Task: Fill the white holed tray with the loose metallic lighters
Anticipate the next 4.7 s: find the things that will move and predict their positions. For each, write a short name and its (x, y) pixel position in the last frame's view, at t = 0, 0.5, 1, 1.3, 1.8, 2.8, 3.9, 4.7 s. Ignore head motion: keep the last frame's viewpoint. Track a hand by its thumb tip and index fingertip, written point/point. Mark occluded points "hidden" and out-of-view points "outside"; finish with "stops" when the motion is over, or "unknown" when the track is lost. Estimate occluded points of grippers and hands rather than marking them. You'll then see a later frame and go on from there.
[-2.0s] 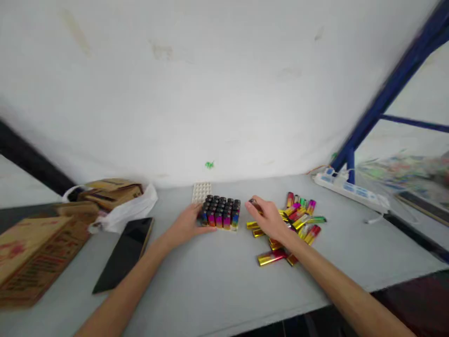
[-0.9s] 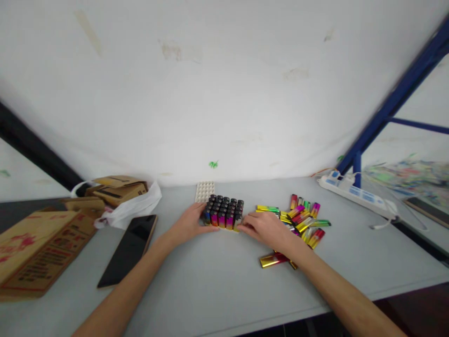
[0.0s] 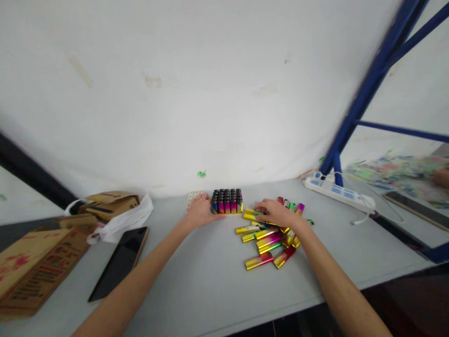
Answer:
white holed tray: (194, 198) (197, 198) (209, 233) (223, 229) stops
green and gold metallic lighter: (254, 212) (257, 206) (250, 201) (250, 207) (249, 206) (250, 209) (211, 220) (211, 218)
red and gold metallic lighter: (259, 261) (259, 261) (259, 261) (259, 261) (259, 261) (259, 261) (259, 261) (259, 250)
left hand: (225, 216)/(214, 208) (208, 210)/(200, 199) (200, 248)/(203, 237) (214, 242)/(218, 224) (213, 244)/(211, 224) stops
right hand: (256, 217)/(254, 212) (260, 208)/(257, 209) (247, 202)/(249, 203) (247, 196)/(245, 204) (241, 201)/(250, 214) (241, 206)/(250, 215) (207, 222)/(214, 222) (250, 250)/(244, 247)

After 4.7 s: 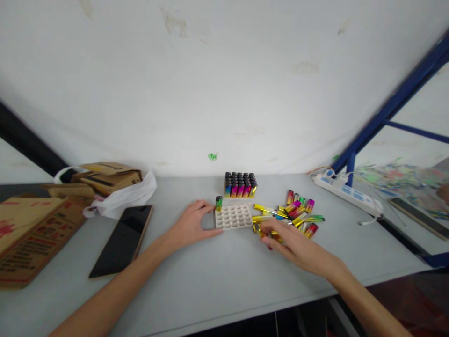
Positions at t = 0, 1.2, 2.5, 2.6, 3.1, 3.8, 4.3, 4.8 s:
white holed tray: (234, 217) (231, 217) (231, 217) (231, 217) (230, 217) (231, 218) (231, 219) (224, 222)
red and gold metallic lighter: (274, 241) (245, 202) (245, 208) (244, 208) (244, 207) (241, 208) (227, 207) (219, 207)
right hand: (263, 239)/(256, 235) (234, 200)/(241, 208) (242, 201)/(246, 213) (241, 202)/(245, 214) (241, 200)/(245, 213) (237, 196)/(232, 206) (227, 205)/(229, 212) (219, 213)/(222, 213)

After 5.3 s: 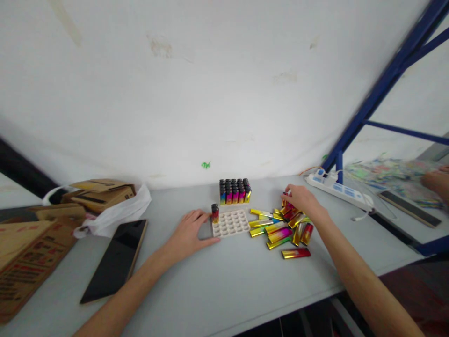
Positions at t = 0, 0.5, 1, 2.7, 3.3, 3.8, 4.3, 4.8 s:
white holed tray: (230, 223) (231, 223) (229, 222) (229, 222) (228, 222) (226, 227) (221, 229) (231, 220)
red and gold metallic lighter: (286, 198) (261, 185) (245, 205) (246, 211) (232, 215) (222, 217) (216, 217) (215, 217)
right hand: (283, 195)/(285, 193) (258, 189)/(255, 185) (234, 203)/(239, 208) (243, 206)/(248, 215) unknown

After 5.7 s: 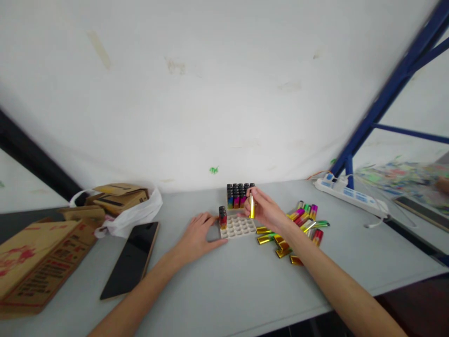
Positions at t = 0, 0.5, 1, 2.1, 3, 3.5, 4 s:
white holed tray: (239, 226) (236, 225) (236, 225) (237, 225) (235, 230) (228, 233) (238, 225)
silver and gold metallic lighter: (252, 205) (246, 211) (247, 212) (248, 212) (229, 223) (224, 226) (223, 226)
right hand: (252, 190)/(248, 197) (242, 201)/(237, 210) (244, 199)/(239, 213) (243, 204)/(249, 218) (228, 222)/(227, 217) (222, 230)/(226, 225) (257, 214)/(261, 218)

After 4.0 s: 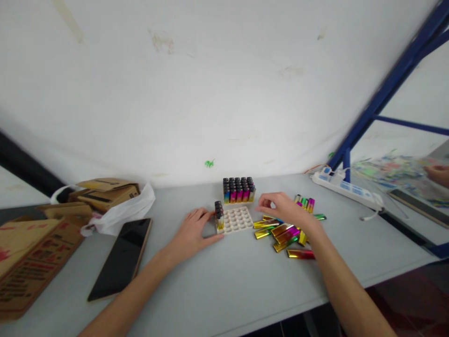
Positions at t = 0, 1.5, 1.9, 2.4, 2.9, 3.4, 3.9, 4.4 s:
silver and gold metallic lighter: (271, 219) (254, 199) (252, 204) (254, 204) (250, 208) (250, 208) (247, 209) (227, 222)
right hand: (254, 209)/(258, 213) (248, 195)/(251, 202) (251, 194)/(243, 202) (252, 198)/(255, 210) (248, 205)/(252, 212) (246, 201)/(252, 211) (243, 199)/(239, 210) (228, 220)/(226, 220)

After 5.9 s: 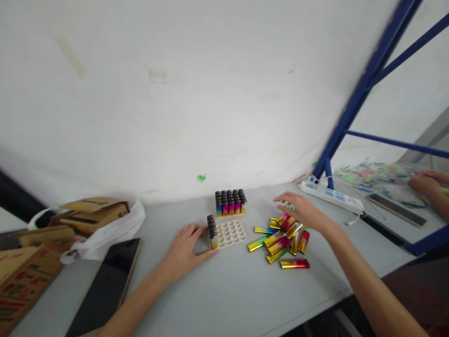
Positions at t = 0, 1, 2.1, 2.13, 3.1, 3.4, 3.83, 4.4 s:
magenta and gold metallic lighter: (283, 220) (274, 187) (245, 211) (245, 211) (248, 218) (246, 220) (245, 220) (241, 219)
right hand: (276, 205)/(271, 204) (275, 187)/(270, 183) (239, 208)/(240, 217) (239, 209)/(240, 217) (245, 209)/(248, 222) (244, 215)/(246, 224) (243, 215)/(246, 224) (236, 211)/(233, 218)

